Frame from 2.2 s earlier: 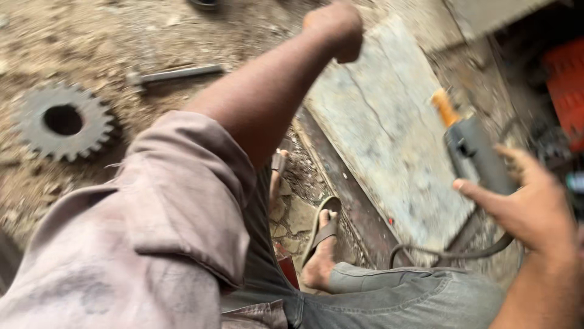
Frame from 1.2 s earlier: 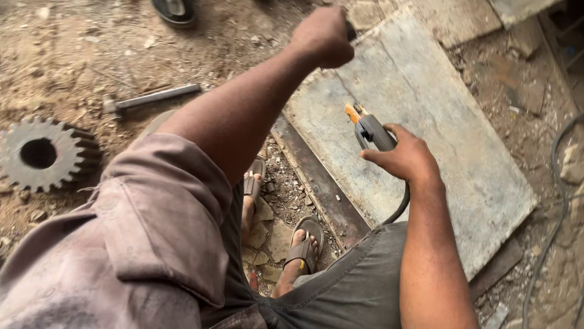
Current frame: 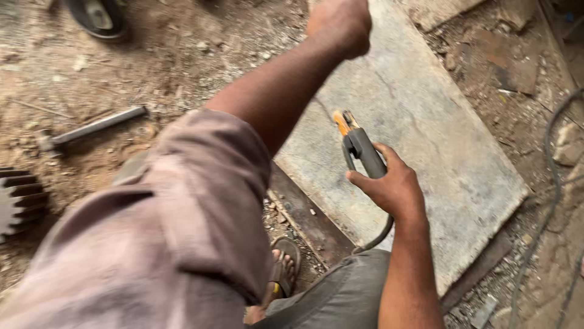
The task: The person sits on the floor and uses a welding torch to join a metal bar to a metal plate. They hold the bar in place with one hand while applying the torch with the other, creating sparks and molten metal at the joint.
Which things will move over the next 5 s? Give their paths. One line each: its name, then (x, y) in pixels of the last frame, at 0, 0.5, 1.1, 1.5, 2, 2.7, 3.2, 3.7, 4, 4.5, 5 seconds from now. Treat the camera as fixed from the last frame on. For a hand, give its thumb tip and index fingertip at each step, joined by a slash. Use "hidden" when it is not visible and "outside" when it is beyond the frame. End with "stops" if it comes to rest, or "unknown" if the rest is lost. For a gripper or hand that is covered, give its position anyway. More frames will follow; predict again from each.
black welding electrode holder with orange tip: (361, 149) (375, 134) (472, 184) (487, 36) outside outside outside outside outside outside outside
metal bar with hexagonal head: hidden hidden (350, 52) (323, 38) (313, 7) (327, 13) (319, 19) outside (305, 19) outside (317, 19)
left hand: (353, 33)/(354, 28) (323, 44)/(323, 45) (350, 63)/(343, 58) (356, 61)/(341, 50) (349, 4)/(332, 15) (352, 1)/(336, 11) (346, 9)/(340, 22) outside/(310, 4) outside/(332, 12) outside/(332, 7) (332, 22)/(327, 32)
right hand: (349, 177)/(379, 143) (359, 160)/(392, 133) (469, 207)/(486, 194) outside outside outside outside outside outside outside outside

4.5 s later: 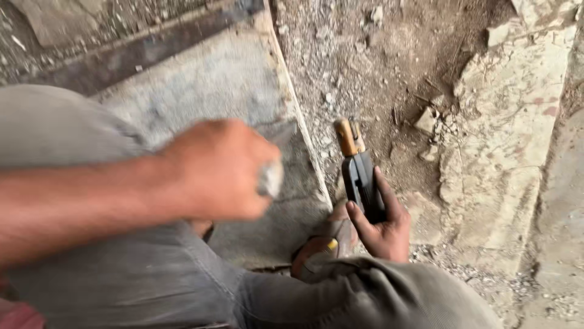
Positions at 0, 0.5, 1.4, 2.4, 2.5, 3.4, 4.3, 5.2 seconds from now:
black welding electrode holder with orange tip: (360, 178) (360, 186) (433, 208) (353, 195) (354, 188) (334, 171) (313, 152) (313, 155)
metal bar with hexagonal head: (271, 174) (258, 158) (280, 144) (271, 133) (277, 130) (279, 152) (279, 145) (282, 141)
left hand: (258, 192)/(256, 182) (240, 173)/(238, 163) (270, 193)/(264, 178) (267, 185)/(264, 158) (266, 183)/(260, 159) (274, 211)/(272, 187) (271, 206)/(271, 184) (270, 201)/(276, 181)
right hand: (351, 207)/(378, 171) (351, 216)/(378, 182) (411, 236)/(454, 204) (320, 217)/(384, 198) (318, 211)/(376, 196) (302, 189)/(350, 185) (283, 171)/(328, 166) (278, 176)/(325, 167)

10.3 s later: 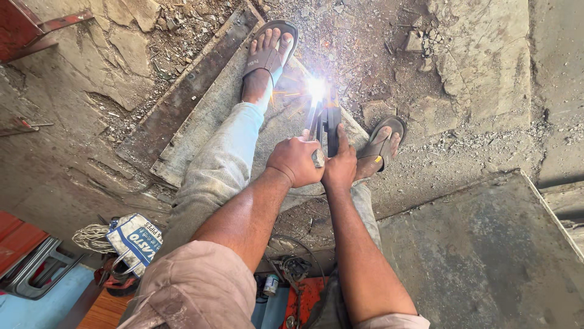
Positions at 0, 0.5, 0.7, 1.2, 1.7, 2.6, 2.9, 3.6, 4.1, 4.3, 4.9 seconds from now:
black welding electrode holder with orange tip: (332, 122) (332, 120) (333, 120) (333, 121) (332, 121) (338, 121) (338, 111) (332, 119) (334, 119) (331, 119) (332, 108)
right hand: (323, 153)/(342, 125) (328, 153)/(341, 124) (322, 145)/(345, 122) (319, 143)/(345, 126) (321, 143)/(344, 124) (331, 137)/(346, 126) (323, 144)/(350, 119) (321, 139)/(345, 121) stops

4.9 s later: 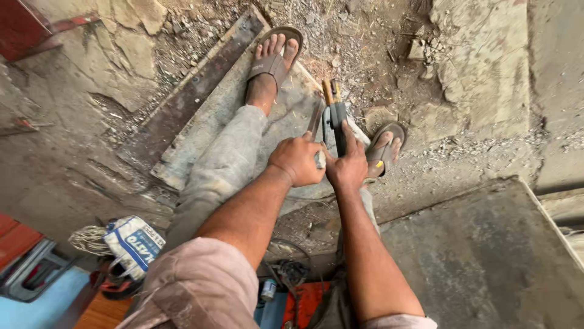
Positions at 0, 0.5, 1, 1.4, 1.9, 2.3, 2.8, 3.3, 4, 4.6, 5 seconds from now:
black welding electrode holder with orange tip: (336, 117) (337, 128) (339, 127) (342, 127) (337, 127) (335, 127) (336, 130) (334, 130) (338, 129) (335, 128) (355, 125)
right hand: (323, 148)/(348, 126) (326, 146)/(351, 129) (328, 147)/(353, 131) (330, 145)/(354, 130) (325, 147)/(349, 131) (324, 148)/(348, 131) (324, 148)/(348, 132) (323, 147)/(346, 129) (327, 147)/(350, 131) (324, 147)/(348, 130) (342, 143)/(367, 130)

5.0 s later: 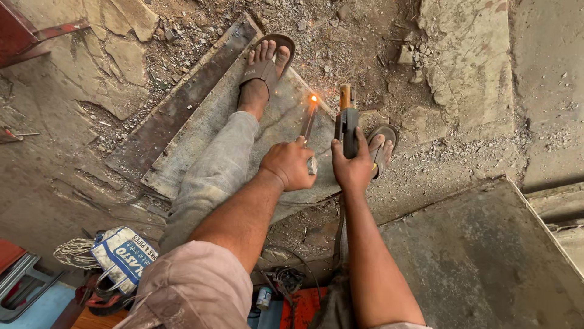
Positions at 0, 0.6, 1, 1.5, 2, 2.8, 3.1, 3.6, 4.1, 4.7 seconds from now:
black welding electrode holder with orange tip: (347, 124) (379, 158) (391, 162) (417, 178) (428, 188) (385, 191) (377, 175) (366, 163) stops
metal bar with hexagonal head: (307, 126) (315, 131) (323, 141) (339, 142) (317, 140) (341, 186) (340, 179) (343, 177) (342, 175) (338, 175)
left hand: (312, 176)/(310, 157) (319, 175)/(314, 158) (335, 173)/(325, 160) (349, 157)/(342, 139) (331, 171)/(327, 159) (360, 210)/(351, 200) (361, 203)/(349, 193) (371, 205)/(359, 197) (368, 205)/(356, 196) (357, 196)/(344, 188)
right hand: (335, 142)/(359, 129) (369, 174)/(388, 163) (386, 179)/(404, 165) (413, 197)/(430, 182) (412, 206)/(442, 196) (378, 204)/(400, 195) (370, 193)/(391, 180) (361, 183)/(381, 167) stops

